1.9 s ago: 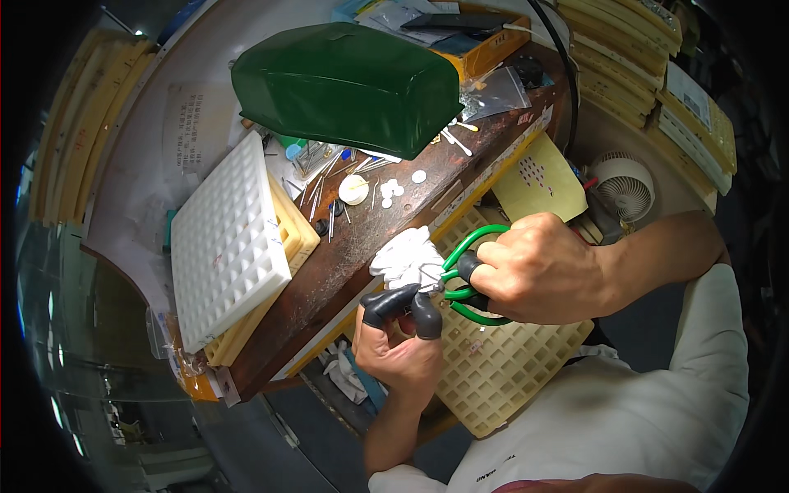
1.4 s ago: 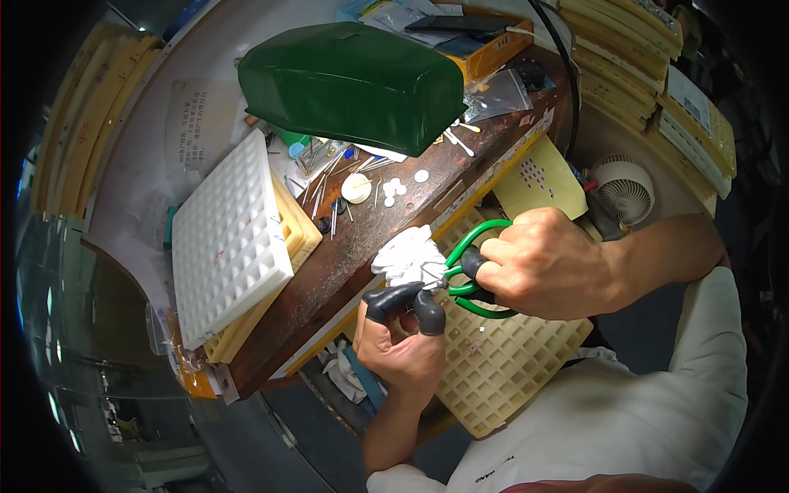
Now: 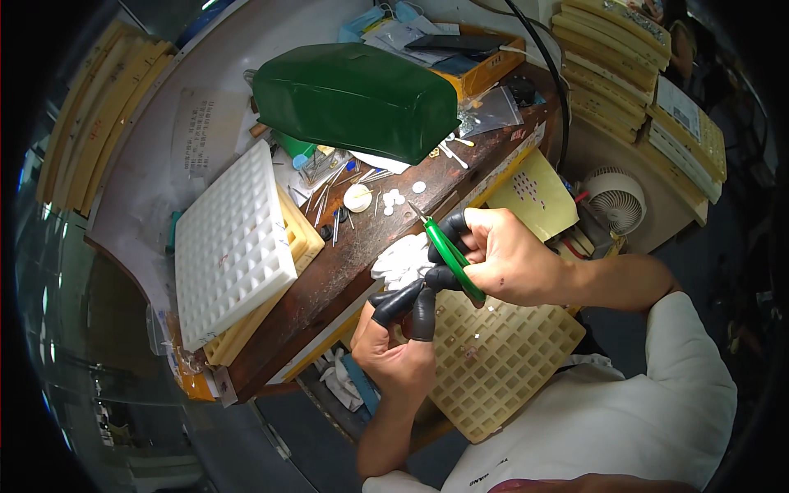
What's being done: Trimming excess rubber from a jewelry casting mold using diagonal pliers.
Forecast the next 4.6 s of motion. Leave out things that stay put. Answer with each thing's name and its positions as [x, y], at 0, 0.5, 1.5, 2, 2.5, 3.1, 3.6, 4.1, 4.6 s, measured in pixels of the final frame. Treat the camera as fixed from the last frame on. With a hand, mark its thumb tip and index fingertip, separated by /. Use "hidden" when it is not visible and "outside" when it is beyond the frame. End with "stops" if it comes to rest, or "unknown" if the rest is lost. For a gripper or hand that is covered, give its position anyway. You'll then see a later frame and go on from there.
green-handled cutting pliers: [449, 254] [451, 246] [453, 294] [452, 292] [458, 267] [458, 265] [450, 292] [459, 256] [475, 250]
small gold jewelry piece: [424, 281] [427, 286] [428, 296] [426, 296] [425, 295] [427, 294] [425, 287] [412, 282] [435, 293]
right hand: [446, 274]/[439, 261] [446, 273]/[435, 256] [461, 303]/[440, 270] [459, 308]/[433, 265] [457, 298]/[437, 266] [458, 294]/[435, 261] [455, 305]/[436, 267] [436, 276]/[444, 250] [448, 273]/[458, 249]

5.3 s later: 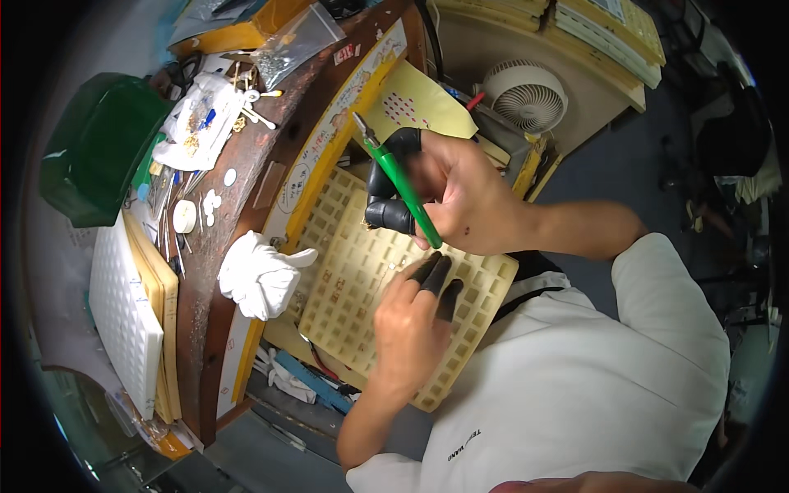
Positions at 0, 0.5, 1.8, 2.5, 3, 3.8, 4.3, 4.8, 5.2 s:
green-handled cutting pliers: [399, 182] [351, 241] [322, 233] [314, 234] [308, 236] [303, 240] [305, 235] [320, 234] [327, 249]
left hand: [434, 302]/[432, 290] [337, 299]/[306, 281] [326, 310]/[301, 294] [304, 306]/[287, 298] [299, 304]/[288, 300] [302, 300]/[288, 299] [308, 300]/[290, 296] [304, 300]/[289, 292] [300, 307]/[284, 293]
right hand: [385, 214]/[381, 178] [348, 278]/[335, 242] [314, 295]/[305, 245] [310, 282]/[301, 249] [299, 282]/[296, 254] [294, 290]/[294, 257] [298, 292]/[293, 246] [303, 287]/[298, 238] [325, 270]/[309, 245]

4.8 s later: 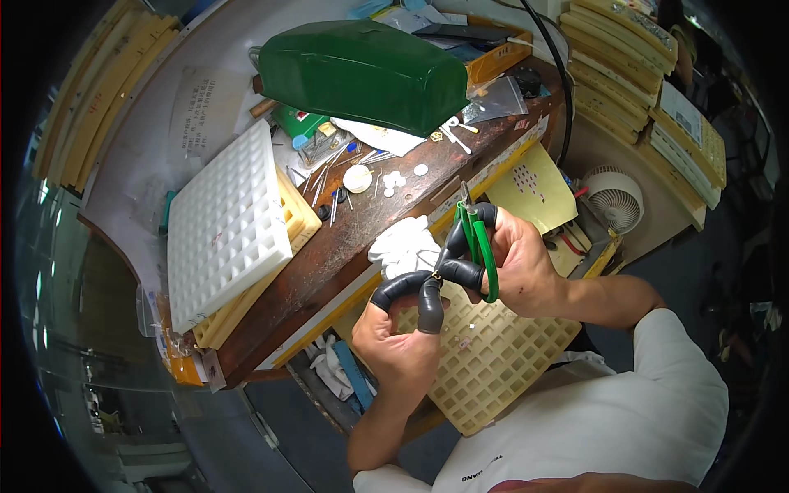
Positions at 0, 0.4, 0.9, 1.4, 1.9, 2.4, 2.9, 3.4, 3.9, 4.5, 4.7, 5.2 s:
green-handled cutting pliers: [476, 242] [473, 255] [471, 261] [471, 264] [472, 264] [471, 265] [469, 266] [476, 254] [456, 273] [497, 252] [536, 231] [566, 254]
small gold jewelry piece: [435, 275] [433, 278] [431, 279] [431, 282] [431, 283] [432, 286] [434, 288] [432, 286] [431, 284] [434, 286] [495, 302] [517, 320]
left hand: [430, 291]/[422, 279] [427, 294]/[418, 278] [419, 304]/[417, 279] [421, 304]/[417, 282] [423, 303]/[419, 282] [415, 307]/[419, 284] [411, 309]/[419, 284] [413, 308]/[416, 283] [421, 299]/[417, 281] [423, 300]/[418, 288] [478, 317]/[483, 306] [504, 312]/[518, 316]
right hand: [448, 275]/[453, 239] [465, 271]/[460, 248] [510, 271]/[515, 251] [504, 279]/[514, 260] [503, 273]/[511, 258] [505, 273]/[510, 255] [499, 279]/[507, 256] [505, 257]/[514, 241] [466, 291]/[447, 254] [474, 283]/[482, 250] [515, 259]/[519, 227] [549, 277]/[553, 249]

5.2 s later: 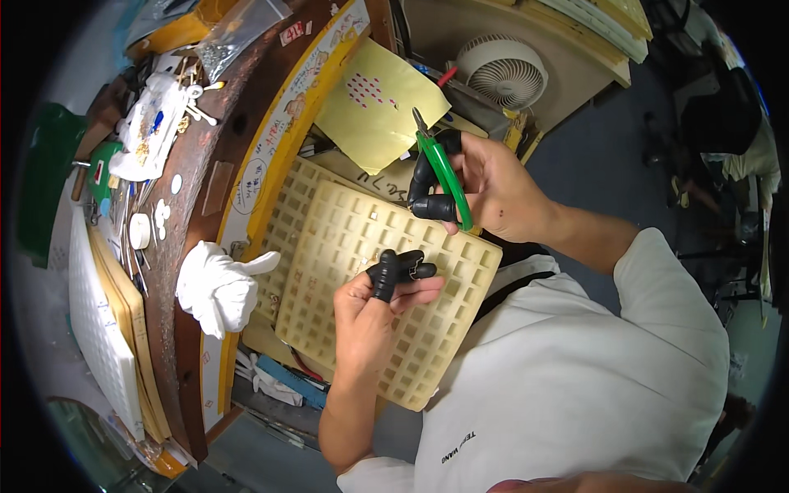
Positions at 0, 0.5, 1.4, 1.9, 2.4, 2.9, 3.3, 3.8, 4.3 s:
green-handled cutting pliers: [443, 170] [440, 167] [412, 269] [395, 289] [425, 230] [435, 219] [424, 238] [407, 215] [399, 210]
small gold jewelry piece: [414, 270] [407, 264] [307, 267] [308, 264] [312, 264] [381, 258] [383, 258] [377, 255] [370, 254]
left hand: [391, 269]/[415, 263] [398, 273]/[407, 254] [311, 282]/[299, 254] [312, 284]/[302, 252] [314, 283]/[305, 252] [377, 279]/[369, 242] [380, 286]/[368, 235] [365, 277]/[354, 240] [351, 274]/[342, 239]
right hand: [429, 211]/[423, 169] [425, 207]/[419, 159] [432, 276]/[402, 260] [424, 295]/[402, 282] [440, 241]/[416, 220] [432, 252]/[408, 212] [420, 254]/[391, 223] [408, 249]/[383, 210] [407, 249]/[380, 213]

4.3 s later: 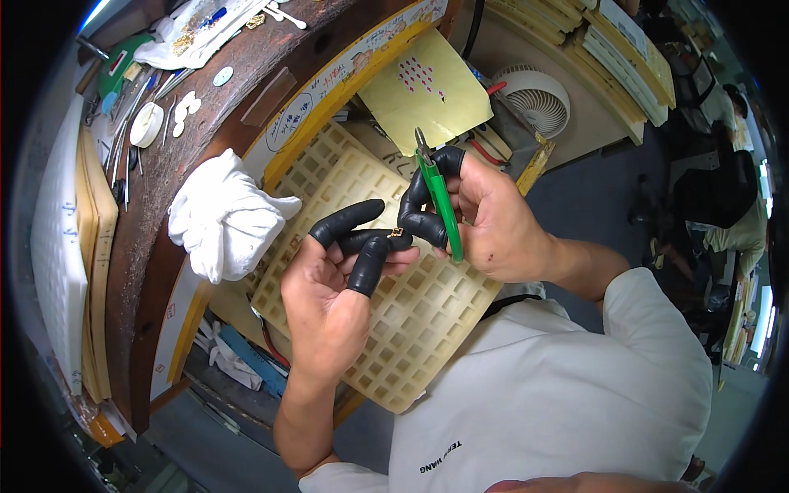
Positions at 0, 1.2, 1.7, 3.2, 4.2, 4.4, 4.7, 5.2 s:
green-handled cutting pliers: [438, 195] [434, 191] [436, 190] [459, 225] [443, 220] [448, 214] [445, 212] [424, 209]
small gold jewelry piece: [397, 232] [393, 229] [394, 231] hidden [412, 239] [406, 237] [403, 242] [378, 239]
left hand: [373, 248]/[371, 209] [373, 245]/[360, 208] [386, 257]/[361, 205] [401, 285]/[400, 270] [388, 259]/[385, 242] [385, 260]/[379, 238] [377, 260]/[364, 233] [362, 266]/[351, 247]
right hand: [435, 236]/[418, 193] [434, 231]/[415, 190] [425, 227]/[411, 190] [479, 240]/[475, 220] [438, 253]/[425, 216] [436, 252]/[424, 211] [440, 249]/[423, 206] [425, 242]/[408, 201]

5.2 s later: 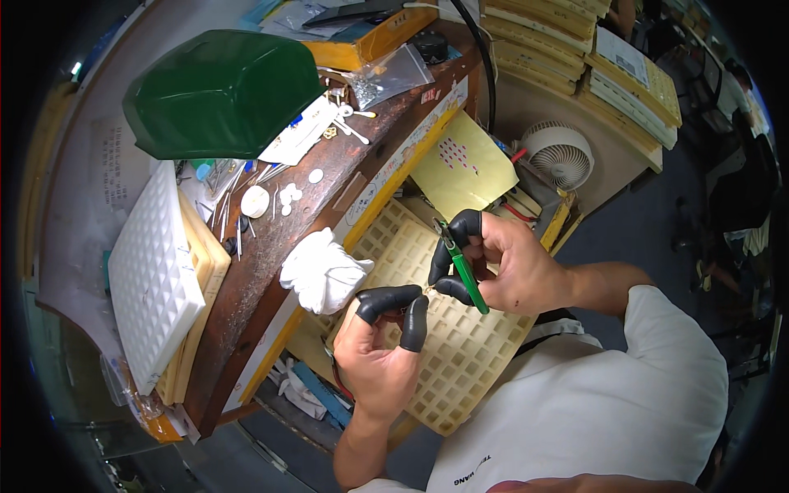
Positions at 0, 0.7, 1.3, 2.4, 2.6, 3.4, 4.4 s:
green-handled cutting pliers: [461, 265] [458, 268] [444, 250] [392, 276] [392, 277] [389, 283] [398, 269]
small gold jewelry piece: [429, 288] [414, 300] [417, 295] [352, 301] [349, 304] [351, 307] [356, 304]
left hand: [418, 308]/[410, 295] [412, 315]/[402, 305] [409, 310]/[400, 295] [344, 314]/[333, 301] [340, 313]/[330, 302] [341, 316]/[333, 302] [348, 316]/[335, 303]
right hand: [463, 289]/[449, 261] [460, 295]/[438, 262] [428, 294]/[427, 262] [418, 283]/[427, 254] [421, 284]/[428, 256] [426, 288]/[427, 261] [411, 282]/[409, 257]

